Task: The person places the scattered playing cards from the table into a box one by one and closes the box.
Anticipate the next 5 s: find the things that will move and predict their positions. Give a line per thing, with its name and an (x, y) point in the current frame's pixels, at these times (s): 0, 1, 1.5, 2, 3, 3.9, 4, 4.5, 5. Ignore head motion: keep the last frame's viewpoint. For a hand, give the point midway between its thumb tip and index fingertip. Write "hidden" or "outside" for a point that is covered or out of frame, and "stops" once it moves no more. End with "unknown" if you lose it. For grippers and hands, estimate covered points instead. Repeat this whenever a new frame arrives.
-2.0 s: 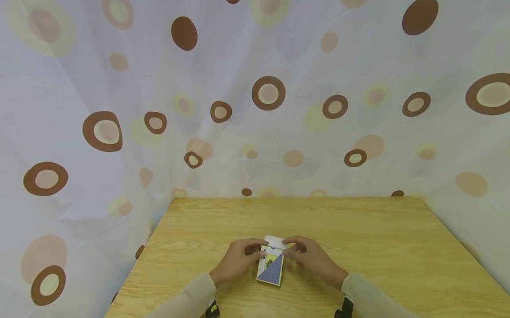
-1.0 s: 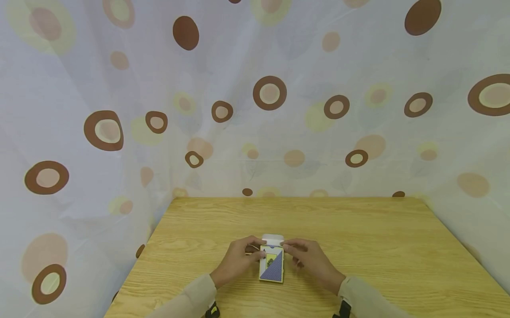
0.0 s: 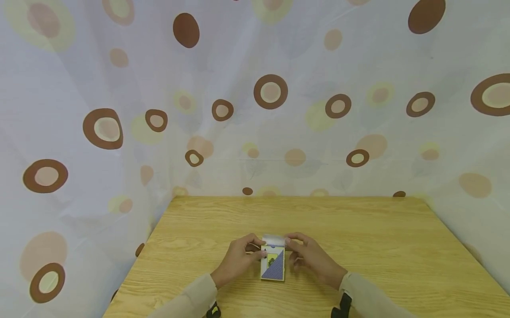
right hand: (289, 236) (286, 239) (285, 237) (286, 236) (283, 241) (281, 243) stops

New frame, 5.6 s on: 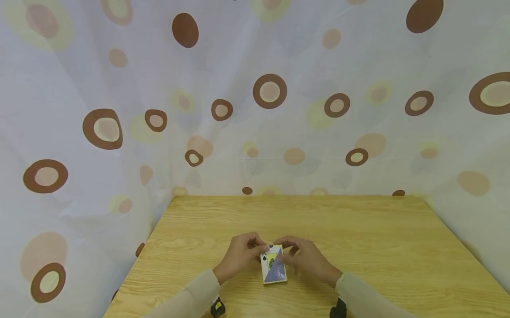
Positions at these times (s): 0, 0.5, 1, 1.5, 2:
purple and white playing card box: (273, 264) (276, 263) (282, 259) (286, 254) (289, 255)
left hand: (272, 244) (274, 242) (280, 254) (286, 250) (288, 250)
right hand: (281, 247) (283, 257) (288, 255) (294, 250) (296, 251)

